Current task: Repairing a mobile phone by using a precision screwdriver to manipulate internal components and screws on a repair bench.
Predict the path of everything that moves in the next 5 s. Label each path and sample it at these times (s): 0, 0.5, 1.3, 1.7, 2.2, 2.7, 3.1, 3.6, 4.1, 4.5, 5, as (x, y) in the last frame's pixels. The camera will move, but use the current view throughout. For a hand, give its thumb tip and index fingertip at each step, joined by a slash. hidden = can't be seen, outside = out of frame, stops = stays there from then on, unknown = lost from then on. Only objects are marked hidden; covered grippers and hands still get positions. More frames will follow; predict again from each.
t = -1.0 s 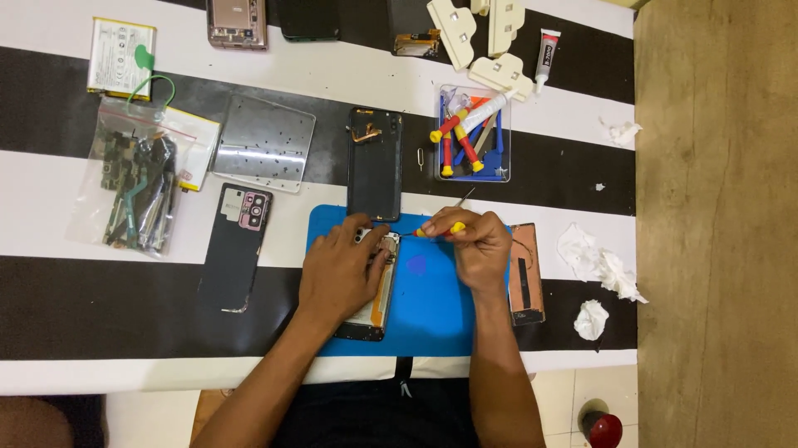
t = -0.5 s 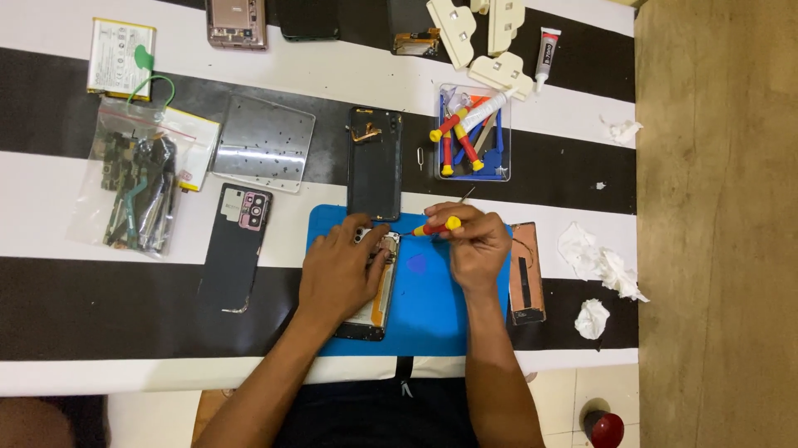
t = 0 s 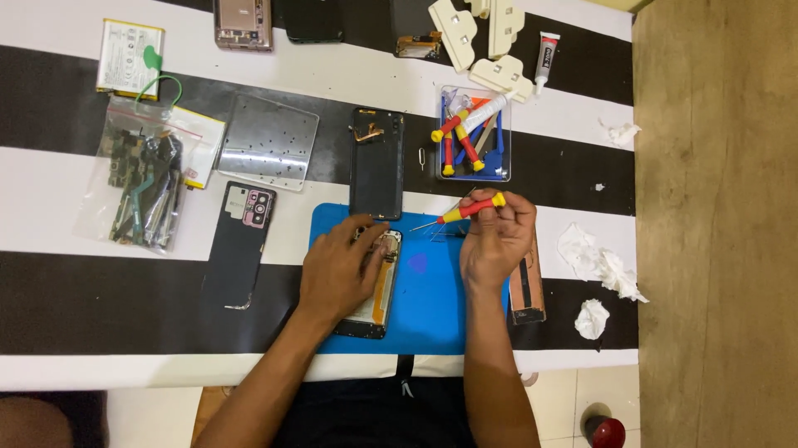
red and yellow precision screwdriver: (460, 213) (436, 227) (446, 225) (445, 225) (440, 228) (426, 229) (429, 227) (436, 224) (425, 231) (432, 228) (433, 229)
left hand: (384, 246)/(389, 228) (385, 252)/(383, 247) (380, 244)/(380, 234) stops
right hand: (487, 204)/(506, 195) (453, 220)/(473, 207) (446, 226)/(481, 217) (446, 227)/(478, 219) (438, 227)/(468, 223) (420, 234)/(440, 229) (429, 228)/(445, 224) (437, 219)/(461, 218) (419, 234)/(432, 234) (444, 225)/(452, 227) (450, 225)/(458, 231)

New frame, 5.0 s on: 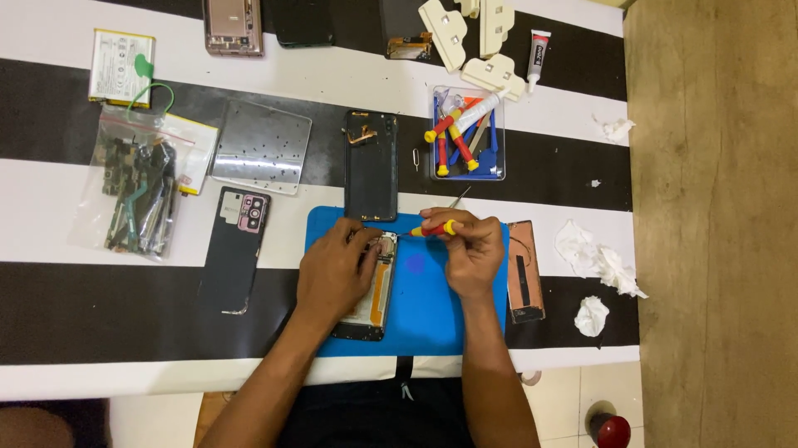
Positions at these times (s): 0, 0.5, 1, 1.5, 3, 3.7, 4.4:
red and yellow precision screwdriver: (428, 230) (426, 232) (424, 232) (385, 210) (390, 214) (376, 222) (375, 222)
left hand: (377, 245)/(379, 237) (377, 245)/(376, 234) (375, 246)/(367, 224) (356, 244)/(348, 229) (359, 243)/(350, 229) stops
right hand: (444, 225)/(453, 231) (438, 228)/(446, 232) (436, 230)/(443, 228) (383, 213)/(401, 194) (391, 214)/(412, 198) (371, 226)/(387, 212) (369, 228)/(383, 212)

